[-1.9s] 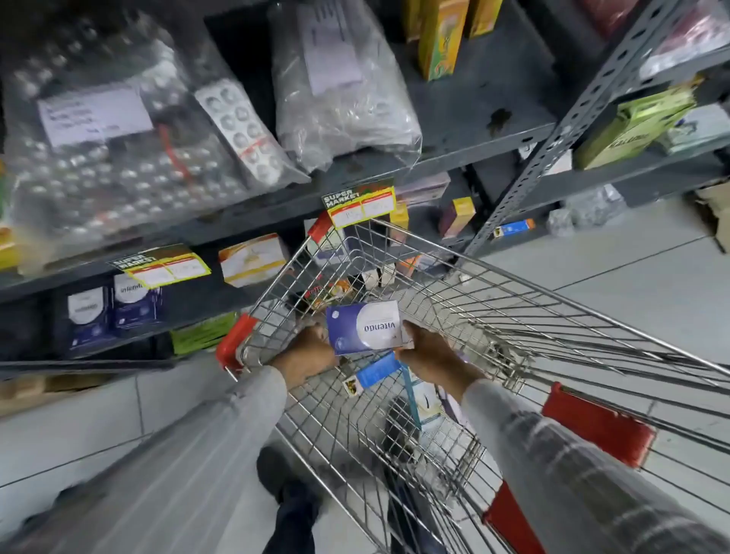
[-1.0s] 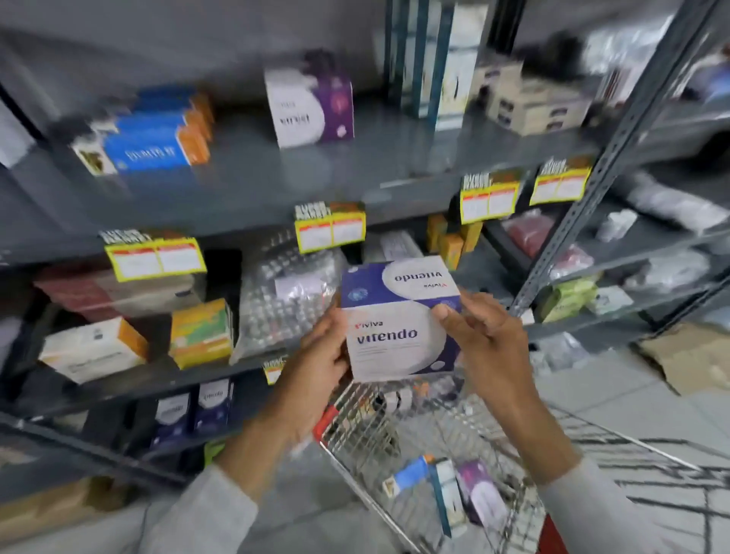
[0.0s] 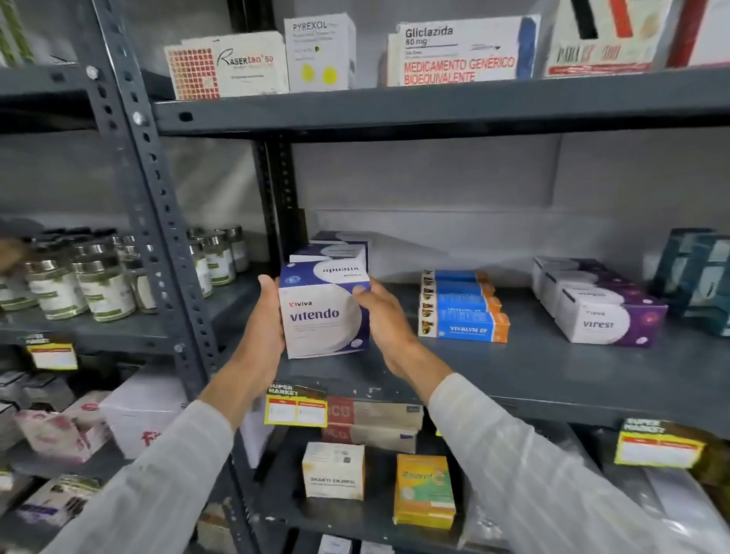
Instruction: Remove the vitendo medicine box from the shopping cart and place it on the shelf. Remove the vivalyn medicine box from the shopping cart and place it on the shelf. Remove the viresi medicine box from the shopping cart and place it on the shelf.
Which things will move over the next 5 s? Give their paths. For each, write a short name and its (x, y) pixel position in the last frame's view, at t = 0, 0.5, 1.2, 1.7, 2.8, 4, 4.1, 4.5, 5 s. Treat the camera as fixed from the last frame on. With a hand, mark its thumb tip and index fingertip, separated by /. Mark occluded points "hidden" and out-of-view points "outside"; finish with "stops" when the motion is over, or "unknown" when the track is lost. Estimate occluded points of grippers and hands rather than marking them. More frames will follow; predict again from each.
blue and orange Vivalyn box: outside outside outside outside outside (480, 356) stops
left hand: (266, 270)/(314, 272) (309, 323)/(314, 302) outside outside (577, 467)/(544, 413) (469, 403)/(446, 364) (510, 459)/(489, 414) outside outside
right hand: (355, 293)/(343, 281) (435, 374)/(441, 329) outside outside outside (595, 391)/(584, 368) (650, 457)/(638, 437) outside outside

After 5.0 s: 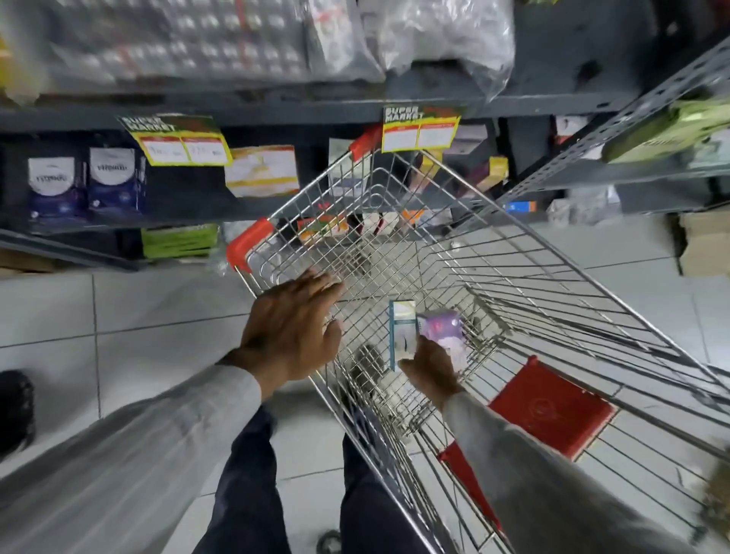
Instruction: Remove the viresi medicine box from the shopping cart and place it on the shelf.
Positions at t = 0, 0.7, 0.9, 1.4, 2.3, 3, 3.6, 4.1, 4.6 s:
tall teal and white box: (403, 334) (397, 313) (419, 280) hidden hidden hidden hidden hidden hidden
purple and white Viresi box: (444, 337) (444, 337) (444, 337) (444, 337) (444, 337) (444, 337) (441, 336) (425, 312) hidden
left hand: (338, 319)/(339, 280) (340, 320)/(341, 282) (341, 285)/(346, 237) unknown
right hand: (407, 366)/(408, 348) (396, 342)/(407, 327) (405, 321)/(430, 290) unknown

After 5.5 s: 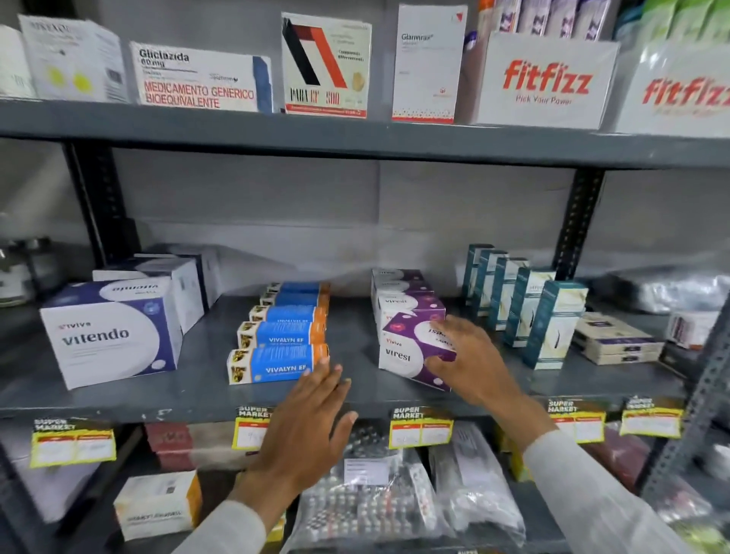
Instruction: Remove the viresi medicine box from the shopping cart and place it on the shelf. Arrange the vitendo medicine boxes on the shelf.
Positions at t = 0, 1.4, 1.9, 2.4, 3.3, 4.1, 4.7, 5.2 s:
left hand: (355, 410)/(347, 374) (203, 396)/(200, 378) (210, 391)/(206, 381) (212, 392)/(207, 377) (211, 383)/(207, 365) (388, 401)/(370, 372) (388, 397)/(370, 370) (194, 364)/(194, 338)
right hand: (429, 361)/(438, 323) (306, 365)/(311, 349) (425, 353)/(453, 320) (448, 351)/(450, 326) (452, 351)/(461, 317) (532, 355)/(560, 346) (535, 356)/(560, 345) (388, 321)/(391, 302)

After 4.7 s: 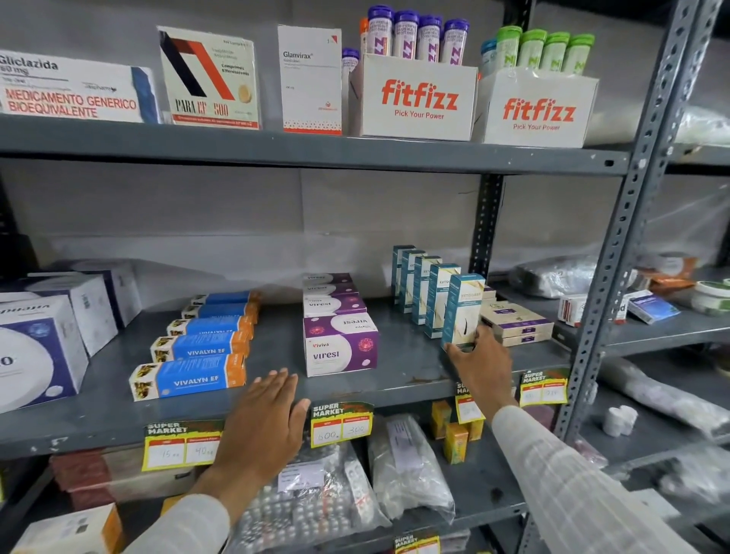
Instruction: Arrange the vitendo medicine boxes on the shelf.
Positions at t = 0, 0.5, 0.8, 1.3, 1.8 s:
blue and white Vitendo box: (34, 354) (34, 354) (34, 354) (18, 353) (13, 352)
left hand: (304, 397)/(292, 373) (82, 384)/(86, 357) outside outside outside
right hand: (445, 344)/(467, 332) (298, 322)/(299, 304) (35, 377)/(64, 328) outside/(18, 338) outside/(16, 325)

